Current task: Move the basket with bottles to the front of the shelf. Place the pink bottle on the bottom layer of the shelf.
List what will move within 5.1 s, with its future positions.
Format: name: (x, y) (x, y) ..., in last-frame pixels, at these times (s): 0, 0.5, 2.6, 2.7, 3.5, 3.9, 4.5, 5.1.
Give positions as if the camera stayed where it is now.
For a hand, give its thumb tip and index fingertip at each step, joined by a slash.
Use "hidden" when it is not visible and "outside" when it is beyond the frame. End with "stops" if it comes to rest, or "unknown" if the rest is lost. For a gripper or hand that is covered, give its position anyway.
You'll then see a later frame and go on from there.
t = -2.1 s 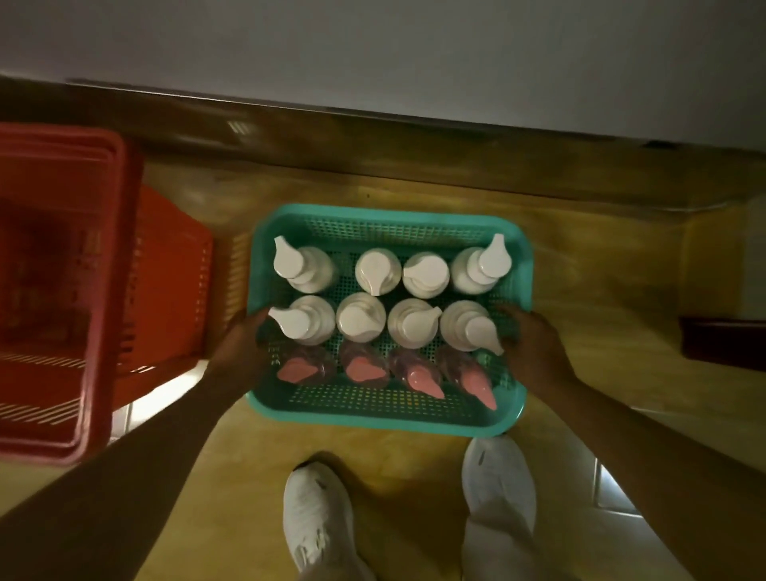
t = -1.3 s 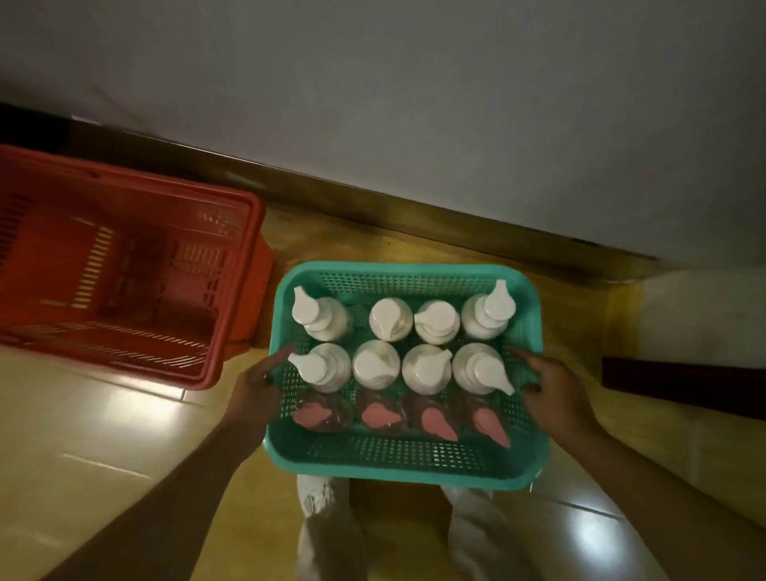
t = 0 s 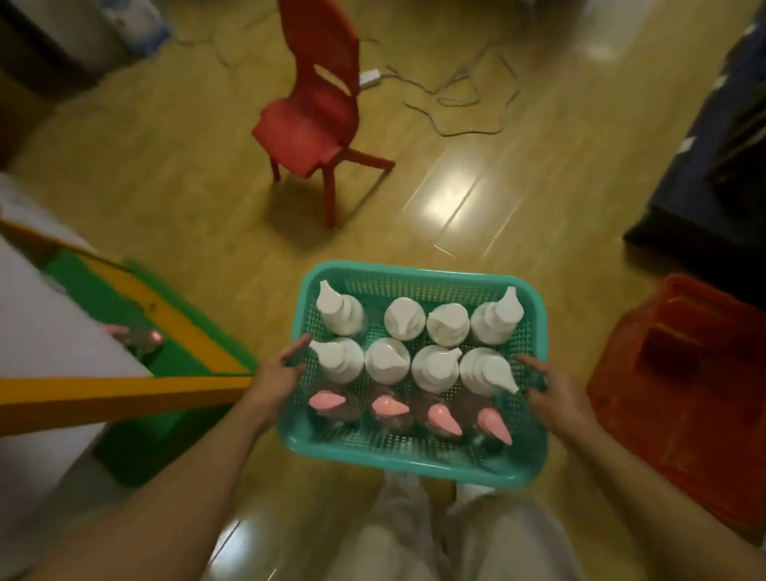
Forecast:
teal plastic basket: (414, 373) (317, 283) (207, 235) (199, 233) (251, 292) (250, 287) (227, 276) (227, 276)
pink pump bottle: (487, 420) (487, 420) (487, 420) (487, 420) (487, 420) (487, 420) (487, 420) (239, 266)
pink pump bottle: (438, 416) (438, 416) (438, 416) (438, 416) (438, 416) (438, 416) (438, 416) (254, 272)
left hand: (304, 369)/(311, 334) (249, 361)/(227, 342) (278, 245)/(278, 268) (273, 243)/(268, 265) (287, 317)/(281, 321) (284, 312)/(280, 323) (245, 261)/(242, 266) (252, 272)/(246, 278)
right hand: (533, 396)/(513, 356) (402, 218)/(372, 215) (144, 226)/(149, 245) (142, 226)/(148, 240) (218, 278)/(218, 288) (209, 273)/(213, 280) (228, 257)/(230, 267) (243, 267)/(237, 283)

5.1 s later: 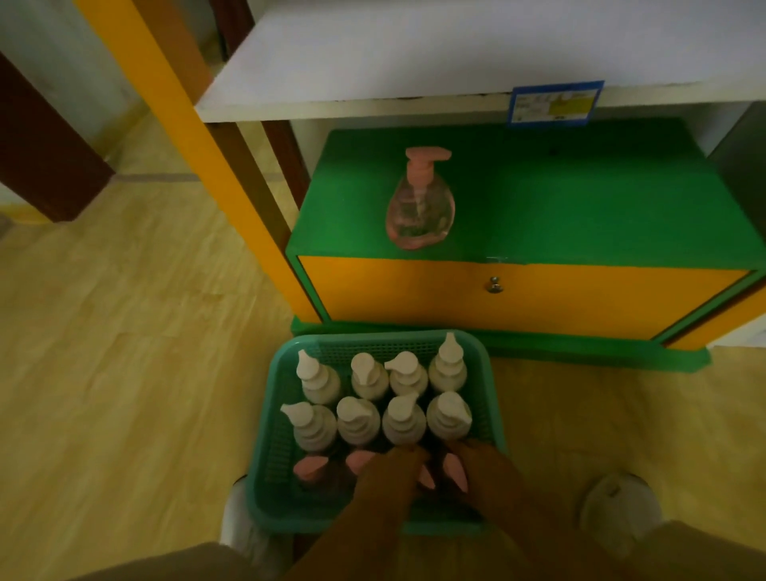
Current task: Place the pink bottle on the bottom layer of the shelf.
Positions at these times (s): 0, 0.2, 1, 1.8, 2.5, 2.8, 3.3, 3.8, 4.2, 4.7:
pink pump bottle: (452, 472) (456, 466) (532, 234) (520, 200) stops
pink pump bottle: (419, 478) (416, 475) (430, 283) (406, 301) (415, 300) (512, 281) (582, 268) (658, 210) (644, 195) (620, 200)
left hand: (420, 476)/(430, 455) (424, 477)/(436, 452) (430, 236)/(437, 210) (409, 264)/(410, 243) (429, 258)/(424, 225) (539, 244)/(542, 199) (596, 223)/(647, 185) (523, 241)/(559, 213) (485, 294)/(515, 271) (492, 313)/(518, 303)
right hand: (449, 477)/(440, 434) (443, 468)/(444, 441) (527, 254)/(545, 172) (512, 205)/(522, 166) (544, 244)/(558, 212) (513, 297)/(501, 234) (579, 308)/(557, 203) (645, 205)/(666, 160) (632, 188)/(664, 153) (612, 193)/(635, 165)

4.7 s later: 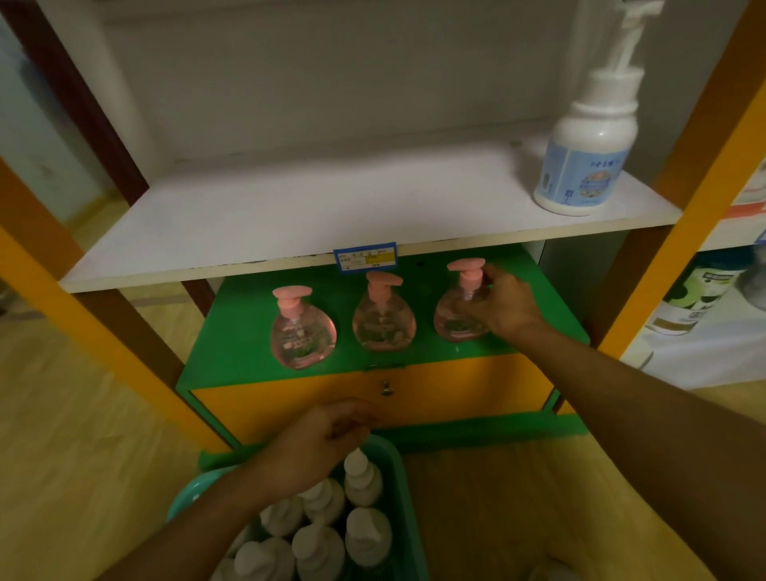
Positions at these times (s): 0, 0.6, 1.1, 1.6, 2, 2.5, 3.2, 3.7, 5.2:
pink pump bottle: outside outside outside outside outside (422, 414) (547, 331) (541, 306) (528, 297)
pink pump bottle: outside outside outside outside outside (346, 450) (396, 412) (391, 403) (364, 384)
left hand: (367, 426)/(385, 413) (321, 493)/(340, 477) outside outside outside/(240, 578) (351, 412)/(361, 396) (396, 381)/(407, 359) (387, 374)/(400, 357) (364, 360)/(364, 331)
right hand: (451, 303)/(465, 279) (427, 413)/(434, 410) outside outside outside (421, 400)/(423, 375) (537, 308)/(553, 299) (535, 270)/(563, 285) (376, 424)/(356, 356)

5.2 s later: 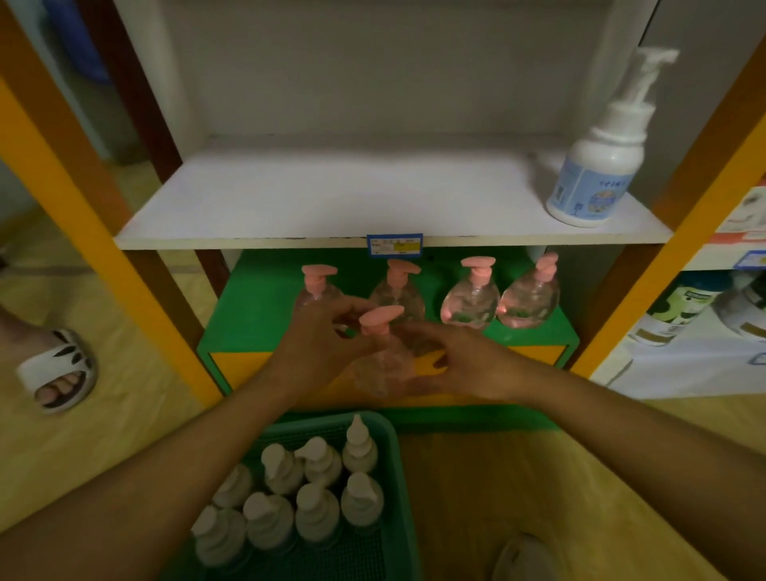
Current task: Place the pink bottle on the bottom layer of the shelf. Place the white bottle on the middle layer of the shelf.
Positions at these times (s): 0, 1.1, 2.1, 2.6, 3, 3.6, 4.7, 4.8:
pink pump bottle: (384, 356) (234, 325) (223, 305) (236, 286) stops
white pump bottle with blue label: (361, 501) (361, 501) (361, 501) (361, 501) (359, 499) (387, 385) (507, 161) (504, 157)
white pump bottle with blue label: (317, 513) (317, 513) (317, 513) (317, 513) (320, 510) (327, 410) (338, 328) (338, 329)
left hand: (388, 334)/(390, 309) (205, 389)/(218, 380) (200, 401)/(216, 392) (318, 512)/(313, 471) (321, 502)/(318, 478) (325, 387)/(334, 358) (346, 267)/(352, 223) (345, 273)/(350, 231)
right hand: (397, 388)/(382, 329) (229, 306)/(251, 311) (225, 303)/(249, 267) (346, 512)/(358, 461) (351, 499)/(356, 475) (377, 368)/(378, 348) (508, 80)/(529, 102) (496, 83)/(531, 102)

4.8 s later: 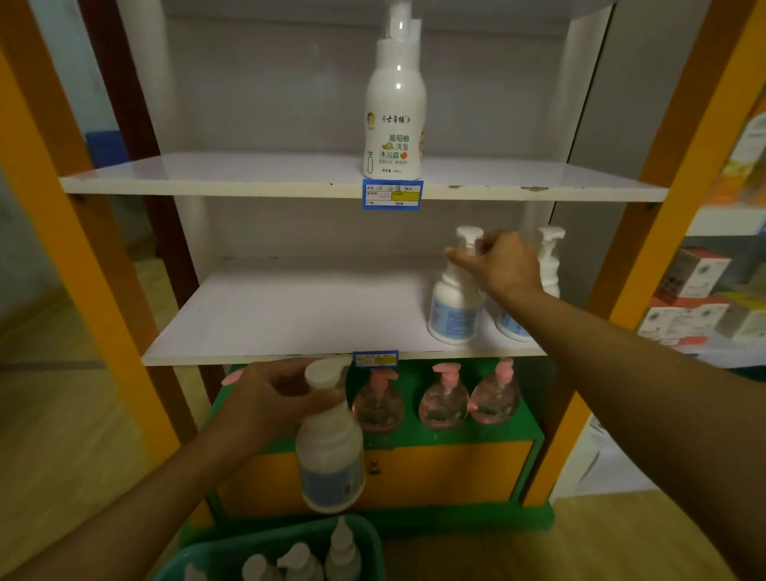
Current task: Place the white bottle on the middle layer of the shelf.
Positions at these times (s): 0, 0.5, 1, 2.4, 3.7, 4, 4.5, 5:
white pump bottle with blue label: (456, 294) (455, 293) (460, 292) (477, 287) stops
white pump bottle with blue label: (329, 444) (332, 445) (334, 438) (378, 298) (404, 293) stops
left hand: (335, 397)/(340, 366) (333, 397)/(339, 367) (337, 392)/(339, 364) (285, 312)/(304, 304) (285, 406)/(299, 393) (219, 521)/(234, 503) outside outside
right hand: (444, 248)/(471, 258) (455, 267)/(473, 230) (456, 266)/(480, 226) (358, 265)/(378, 255) (313, 372)/(322, 353) (230, 509)/(238, 486) outside outside

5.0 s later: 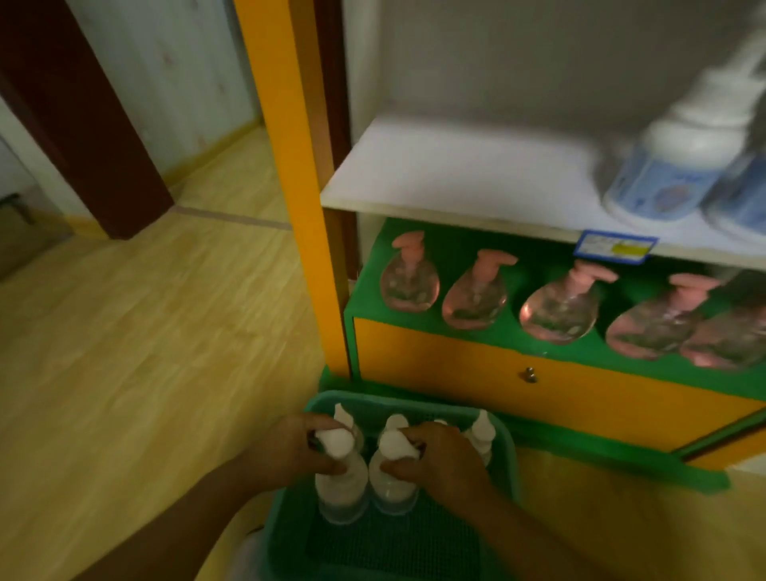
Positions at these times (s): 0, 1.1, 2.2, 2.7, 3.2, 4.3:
white pump bottle with blue label: (394, 473) (590, 105) (579, 124) (575, 130) (561, 131) (584, 89)
white pump bottle with blue label: (341, 479) (469, 112) (488, 156) (500, 159) (495, 168) (535, 114)
left hand: (345, 467)/(354, 438) (463, 128)/(467, 96) (449, 147)/(451, 114) (464, 150)/(461, 120) (466, 155)/(460, 128) (507, 101)/(488, 37)
right hand: (383, 454)/(389, 447) (570, 33)/(579, 49) (562, 90)/(590, 47) (567, 94)/(593, 66) (553, 83)/(591, 68) (466, 140)/(473, 104)

